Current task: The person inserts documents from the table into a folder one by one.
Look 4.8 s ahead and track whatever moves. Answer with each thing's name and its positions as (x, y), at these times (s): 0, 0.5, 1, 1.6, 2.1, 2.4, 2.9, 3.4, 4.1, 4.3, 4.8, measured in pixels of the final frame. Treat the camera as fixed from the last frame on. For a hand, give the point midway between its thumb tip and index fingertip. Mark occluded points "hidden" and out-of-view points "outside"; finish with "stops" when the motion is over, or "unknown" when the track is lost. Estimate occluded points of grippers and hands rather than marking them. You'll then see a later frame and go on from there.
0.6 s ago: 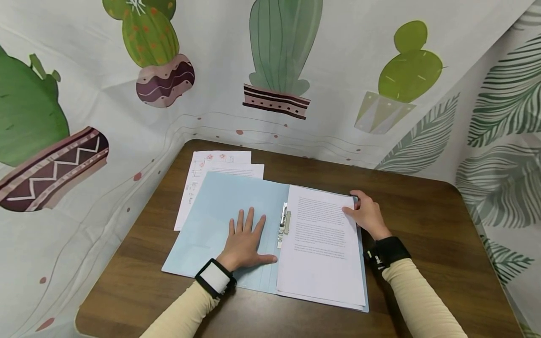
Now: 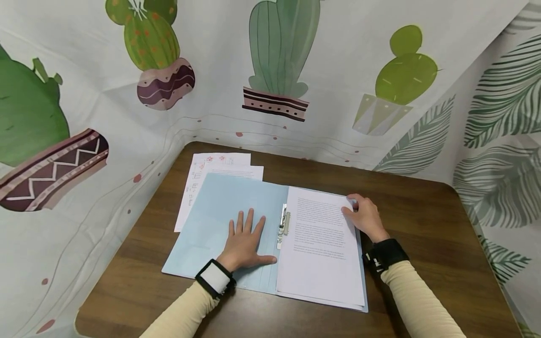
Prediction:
white printed text sheet: (321, 245) (328, 248) (350, 256) stops
technical drawing sheet with red stamps: (197, 179) (197, 179) (197, 179) (197, 179) (197, 179) (207, 167) stops
left hand: (266, 238) (267, 238) (263, 221) (215, 179) (192, 166) (189, 168) (196, 167) (194, 166) (192, 163) stops
right hand: (342, 203) (338, 216) (329, 245) (330, 250) stops

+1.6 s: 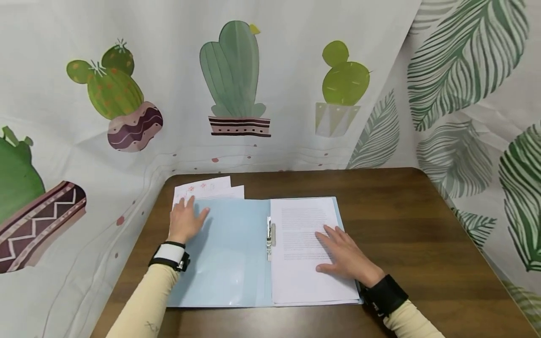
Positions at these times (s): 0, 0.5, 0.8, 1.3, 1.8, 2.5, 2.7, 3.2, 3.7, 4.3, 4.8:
technical drawing sheet with red stamps: (198, 191) (198, 191) (189, 193) (191, 194) (192, 194) (190, 195) (189, 195) (188, 193) (188, 190) (194, 185) (195, 176)
left hand: (196, 203) (174, 195) (173, 197) (179, 195) (177, 195) (174, 192) (172, 190) (173, 188) (175, 176) (178, 165) (172, 153)

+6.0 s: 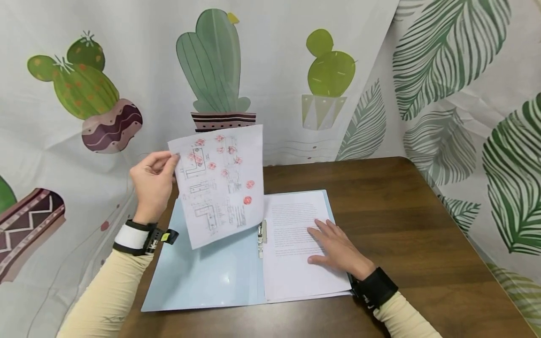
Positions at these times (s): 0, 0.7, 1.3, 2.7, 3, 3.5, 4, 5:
technical drawing sheet with red stamps: (221, 186) (257, 207) (276, 227) (300, 232) (305, 232) (306, 234) (305, 237) (300, 240)
left hand: (174, 154) (208, 175) (230, 191) (243, 214) (247, 229) (248, 241) (248, 248) (248, 247)
right hand: (304, 244) (310, 219) (309, 223) (324, 230) (330, 230) (331, 232) (329, 234) (323, 236)

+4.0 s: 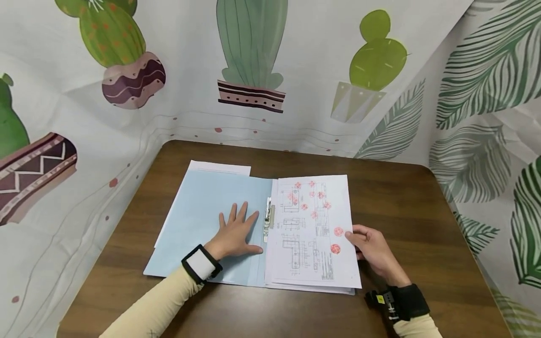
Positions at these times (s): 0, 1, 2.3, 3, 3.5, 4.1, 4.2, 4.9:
technical drawing sheet with red stamps: (314, 230) (307, 232) (309, 233) (310, 234) (292, 239) stops
right hand: (340, 232) (333, 232) (338, 231) (326, 234) (319, 243) (319, 242) (319, 241) (307, 170)

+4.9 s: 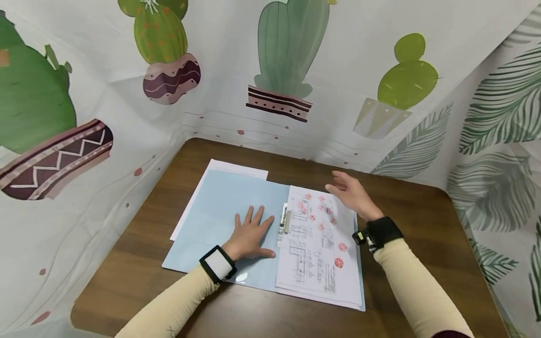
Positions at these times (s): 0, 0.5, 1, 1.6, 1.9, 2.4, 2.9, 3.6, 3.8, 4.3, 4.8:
white printed text sheet: (237, 170) (237, 170) (237, 170) (237, 170) (237, 170) (237, 170) (237, 170) (238, 167) (241, 164) (242, 158) (276, 130)
right hand: (326, 179) (303, 170) (284, 169) (268, 167) (263, 168) (259, 170) (258, 172) (261, 168) (265, 160) (270, 134) (309, 105)

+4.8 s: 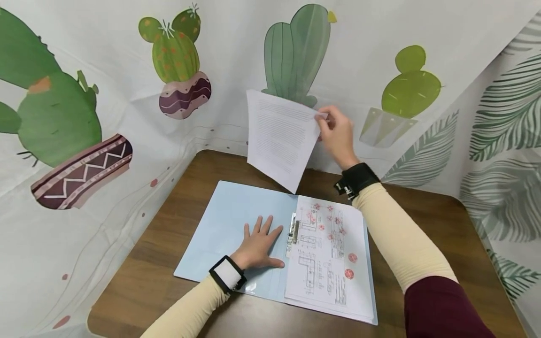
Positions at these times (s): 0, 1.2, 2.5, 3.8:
white printed text sheet: (281, 140) (362, 172) (342, 243) (332, 246)
right hand: (313, 116) (400, 133) (361, 199) (353, 203)

